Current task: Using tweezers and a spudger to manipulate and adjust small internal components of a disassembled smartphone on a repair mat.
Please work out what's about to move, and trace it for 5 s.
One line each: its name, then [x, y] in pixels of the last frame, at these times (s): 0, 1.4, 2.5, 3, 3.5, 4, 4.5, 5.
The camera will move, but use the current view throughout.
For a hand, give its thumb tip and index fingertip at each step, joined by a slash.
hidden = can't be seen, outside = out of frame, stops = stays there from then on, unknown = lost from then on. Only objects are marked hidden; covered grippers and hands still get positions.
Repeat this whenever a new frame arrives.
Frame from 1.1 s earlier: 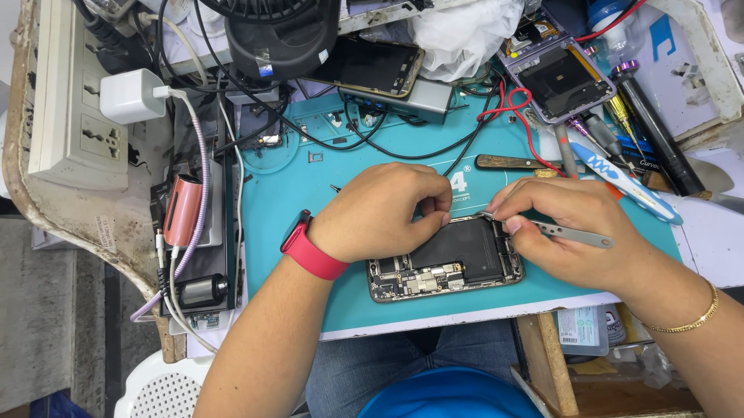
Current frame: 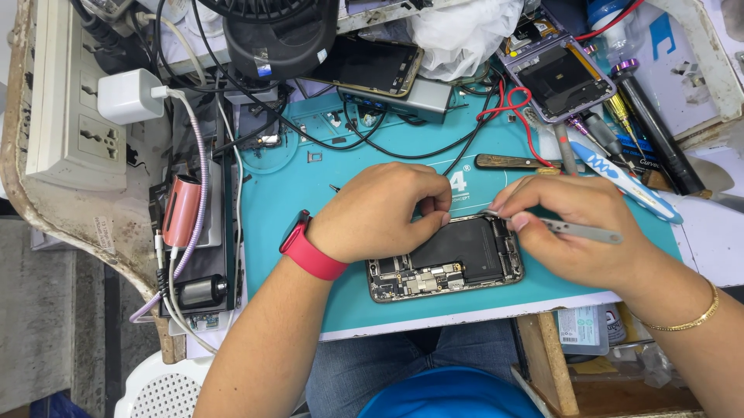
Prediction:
metal tweezers: [558, 226] [565, 223] [590, 218] [590, 222] [582, 229] [585, 263] [591, 265] [596, 263]
right hand: [518, 210]/[506, 216] [532, 210]/[514, 215] [560, 203]/[541, 215] [560, 205]/[543, 221] [559, 210]/[546, 224] [546, 245]/[533, 245] [550, 251]/[543, 257] [557, 253]/[551, 261]

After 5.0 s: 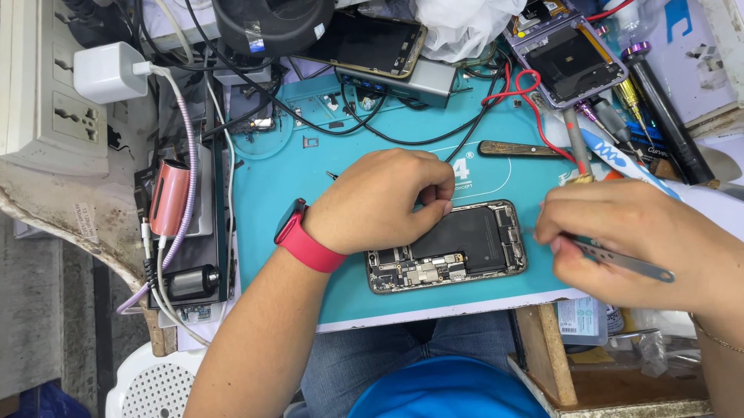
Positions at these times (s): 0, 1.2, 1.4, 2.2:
metal tweezers: [603, 254] [603, 262] [585, 276] [602, 279]
right hand: [563, 244]/[557, 252] [559, 248]/[558, 257] [545, 255]/[556, 258] [552, 262]/[554, 272]

